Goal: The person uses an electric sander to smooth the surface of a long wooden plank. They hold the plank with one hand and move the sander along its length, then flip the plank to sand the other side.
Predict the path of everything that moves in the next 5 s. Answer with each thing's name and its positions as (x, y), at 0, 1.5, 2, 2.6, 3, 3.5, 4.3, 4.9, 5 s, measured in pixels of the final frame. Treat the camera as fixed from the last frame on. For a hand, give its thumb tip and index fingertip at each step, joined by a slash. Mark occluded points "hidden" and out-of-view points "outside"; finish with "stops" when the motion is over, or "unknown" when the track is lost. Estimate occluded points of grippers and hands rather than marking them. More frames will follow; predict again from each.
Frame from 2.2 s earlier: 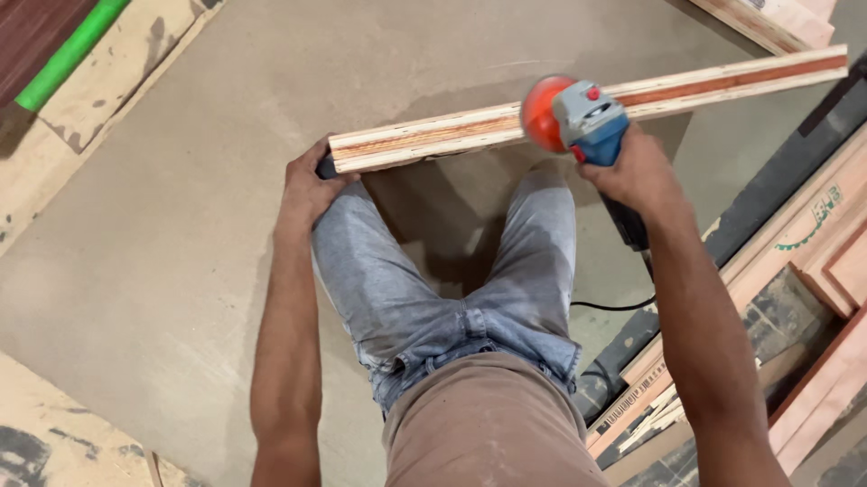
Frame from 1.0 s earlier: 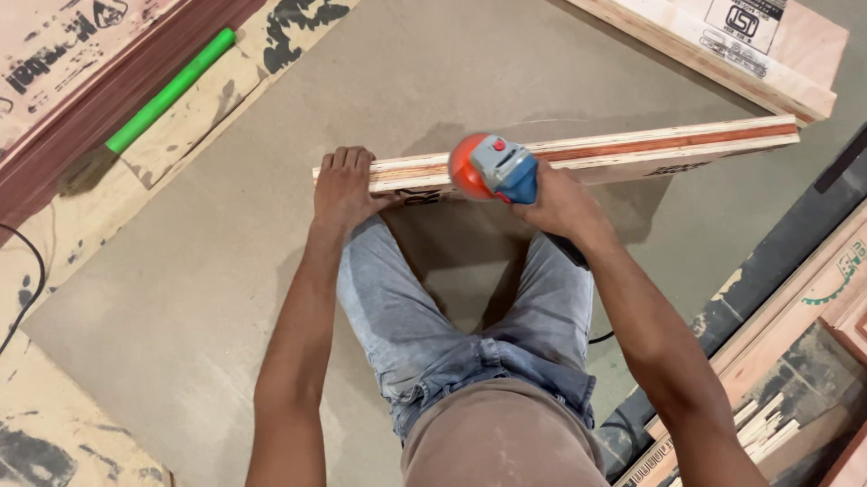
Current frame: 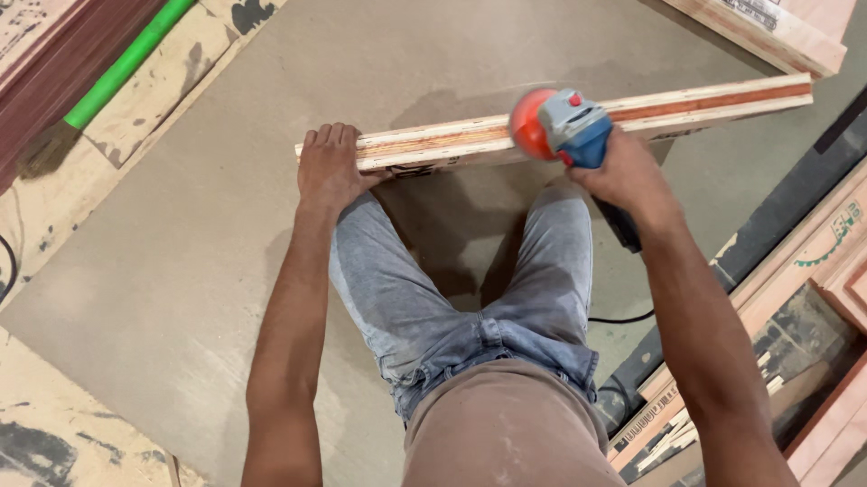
blue electric sander with orange disc: (585, 146) (651, 141) (501, 157) (656, 149) (561, 159) (598, 149) (640, 147) (570, 166) (551, 163)
long plywood plank with reddish core: (558, 126) (557, 130) (562, 128) (561, 129) (555, 130) (553, 129) (488, 142) stops
left hand: (386, 178)/(356, 140) (427, 172)/(401, 133) (428, 170)/(403, 133) (428, 173)/(402, 136) (428, 171)/(403, 136) (431, 172)/(403, 136) (381, 179)/(360, 129) (421, 173)/(399, 132) (424, 175)/(398, 133)
right hand: (571, 171)/(594, 133) (629, 165)/(659, 142) (495, 183)/(519, 144) (634, 174)/(665, 148) (556, 185)/(573, 147) (584, 176)/(600, 144) (618, 172)/(646, 137) (560, 192)/(582, 156) (544, 190)/(567, 157)

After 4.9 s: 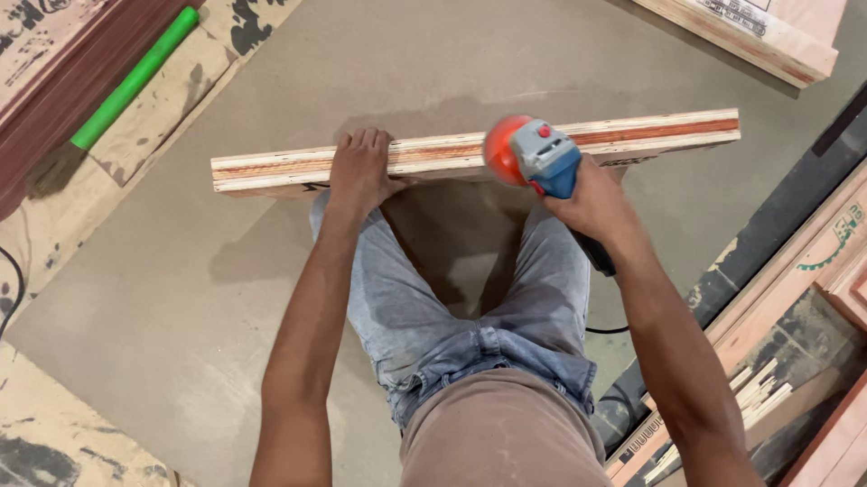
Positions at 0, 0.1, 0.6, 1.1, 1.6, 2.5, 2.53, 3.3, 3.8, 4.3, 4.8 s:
blue electric sander with orange disc: (557, 172) (538, 169) (511, 169) (665, 171) (529, 172) (722, 174) (722, 166) (499, 174) (633, 183) (633, 180) (545, 178)
long plywood plank with reddish core: (477, 152) (476, 151) (468, 153) (467, 153) (473, 152) (464, 151) (457, 148) (426, 160) (446, 160) (431, 161) (421, 164)
left hand: (411, 183)/(388, 142) (414, 184)/(387, 144) (411, 183)/(389, 145) (410, 184)/(387, 144) (409, 183)/(386, 143) (400, 183)/(377, 142) (394, 185)/(372, 143) (388, 130)/(379, 150) (390, 136)/(382, 148) (442, 132)/(431, 146) (431, 131)/(423, 148)
right hand: (547, 198)/(569, 162) (531, 196)/(554, 163) (500, 195)/(527, 161) (639, 196)/(669, 163) (521, 198)/(540, 164) (689, 192)/(720, 183) (686, 194)/(717, 182) (500, 203)/(523, 170) (614, 203)/(642, 181) (614, 205)/(643, 179) (542, 205)/(570, 177)

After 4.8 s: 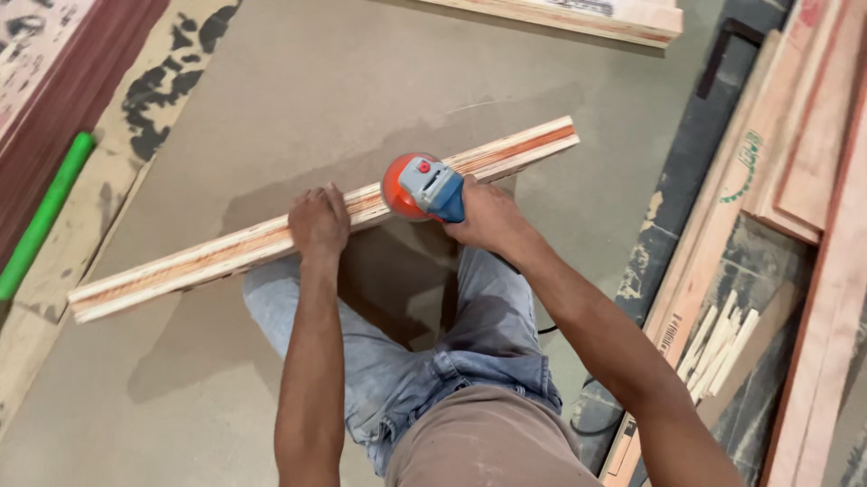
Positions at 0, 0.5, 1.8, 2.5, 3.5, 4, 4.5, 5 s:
blue electric sander with orange disc: (446, 199) (571, 174) (547, 176) (596, 172) (486, 189) (454, 207) (593, 175) (559, 181)
long plywood plank with reddish core: (332, 218) (328, 219) (333, 219) (326, 209) (296, 228) (301, 229) (341, 207) (318, 220)
left hand: (330, 186)/(331, 202) (339, 186)/(337, 203) (342, 187)/(337, 202) (304, 186)/(297, 209) (349, 187)/(344, 198) (343, 189)/(343, 201) (351, 184)/(345, 197) (353, 187)/(348, 201)
right hand: (450, 224)/(468, 191) (558, 199)/(581, 164) (533, 202)/(551, 170) (571, 192)/(597, 168) (483, 216)/(502, 180) (457, 231)/(470, 198) (574, 199)/(599, 178) (537, 196)/(567, 189)

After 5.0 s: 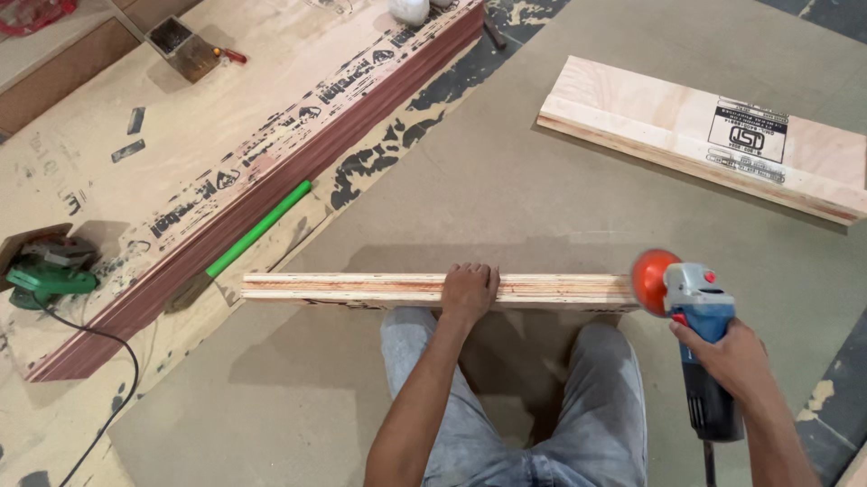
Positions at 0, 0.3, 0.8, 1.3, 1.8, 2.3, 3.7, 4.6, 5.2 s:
blue electric sander with orange disc: (703, 325) (641, 330) (701, 342) (744, 348) (678, 320) (682, 323) (724, 332) (645, 326) (702, 330)
long plywood plank with reddish core: (458, 289) (466, 293) (432, 290) (446, 292) (455, 289) (451, 291) (469, 289) (453, 292) (433, 292)
left hand: (497, 271)/(487, 281) (496, 272)/(486, 282) (493, 271)/(481, 280) (496, 274)/(483, 286) (495, 269)/(485, 280) (499, 269)/(488, 281) (513, 309)/(487, 274) stops
right hand: (675, 332)/(710, 336) (629, 350)/(661, 327) (680, 358)/(722, 329) (726, 369)/(759, 348) (661, 339)/(700, 320) (662, 340)/(707, 324) (716, 331)/(710, 319) (638, 350)/(670, 322) (685, 349)/(725, 329)

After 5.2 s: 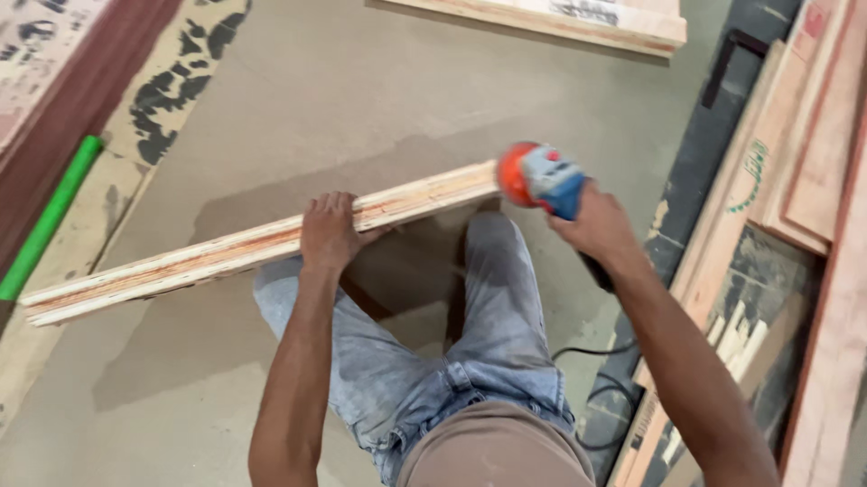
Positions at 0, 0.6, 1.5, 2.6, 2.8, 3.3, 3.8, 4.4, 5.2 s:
blue electric sander with orange disc: (562, 195) (537, 222) (583, 203) (600, 185) (540, 198) (472, 210) (602, 190) (569, 215) (621, 189)
long plywood plank with reddish core: (289, 238) (298, 234) (301, 234) (297, 232) (312, 230) (291, 236) (305, 234) stops
left hand: (388, 228)/(353, 200) (387, 229)/(351, 201) (389, 228)/(351, 200) (389, 231)/(352, 200) (389, 227)/(353, 197) (389, 229)/(352, 200) (383, 229)/(352, 200) (438, 212)/(415, 180) (441, 211)/(415, 178)
right hand: (550, 217)/(581, 188) (531, 243)/(560, 219) (564, 224)/(600, 198) (580, 208)/(611, 180) (530, 224)/(559, 195) (476, 235)/(494, 204) (587, 214)/(625, 191) (560, 238)/(589, 214) (603, 210)/(639, 188)

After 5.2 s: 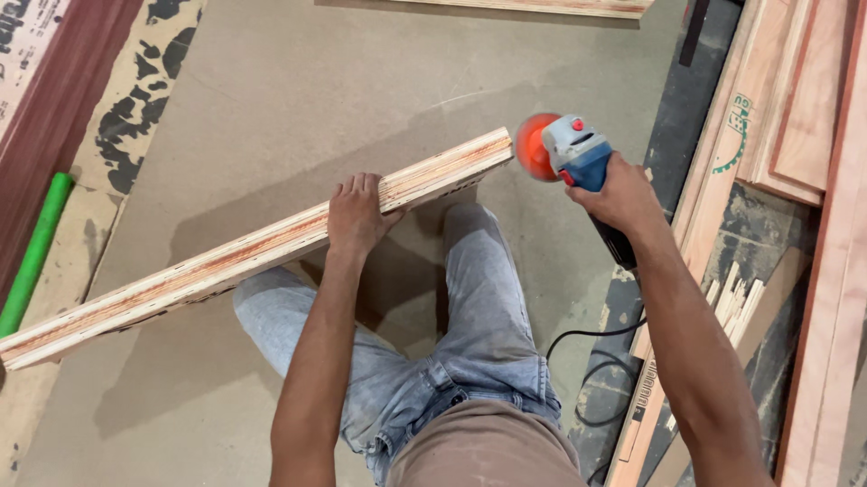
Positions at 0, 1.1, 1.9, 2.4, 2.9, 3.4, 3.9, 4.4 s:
blue electric sander with orange disc: (585, 168) (506, 188) (594, 156) (592, 169) (539, 146) (440, 168) (345, 203) (367, 193)
long plywood plank with reddish core: (263, 248) (263, 249) (266, 240) (331, 212) (482, 121) (486, 122) (474, 122) (486, 113)
left hand: (406, 210)/(376, 180) (407, 210)/(378, 184) (338, 243)/(298, 182) (291, 256)/(262, 227) (369, 204)/(343, 172) (314, 243)/(256, 209) (320, 230)/(289, 205) (318, 228)/(285, 203)
right hand: (569, 191)/(604, 164) (504, 216)/(531, 185) (583, 152)/(583, 148) (595, 163)/(579, 154) (521, 157)/(529, 136) (440, 196)/(453, 152) (352, 229)/(359, 188) (368, 219)/(384, 176)

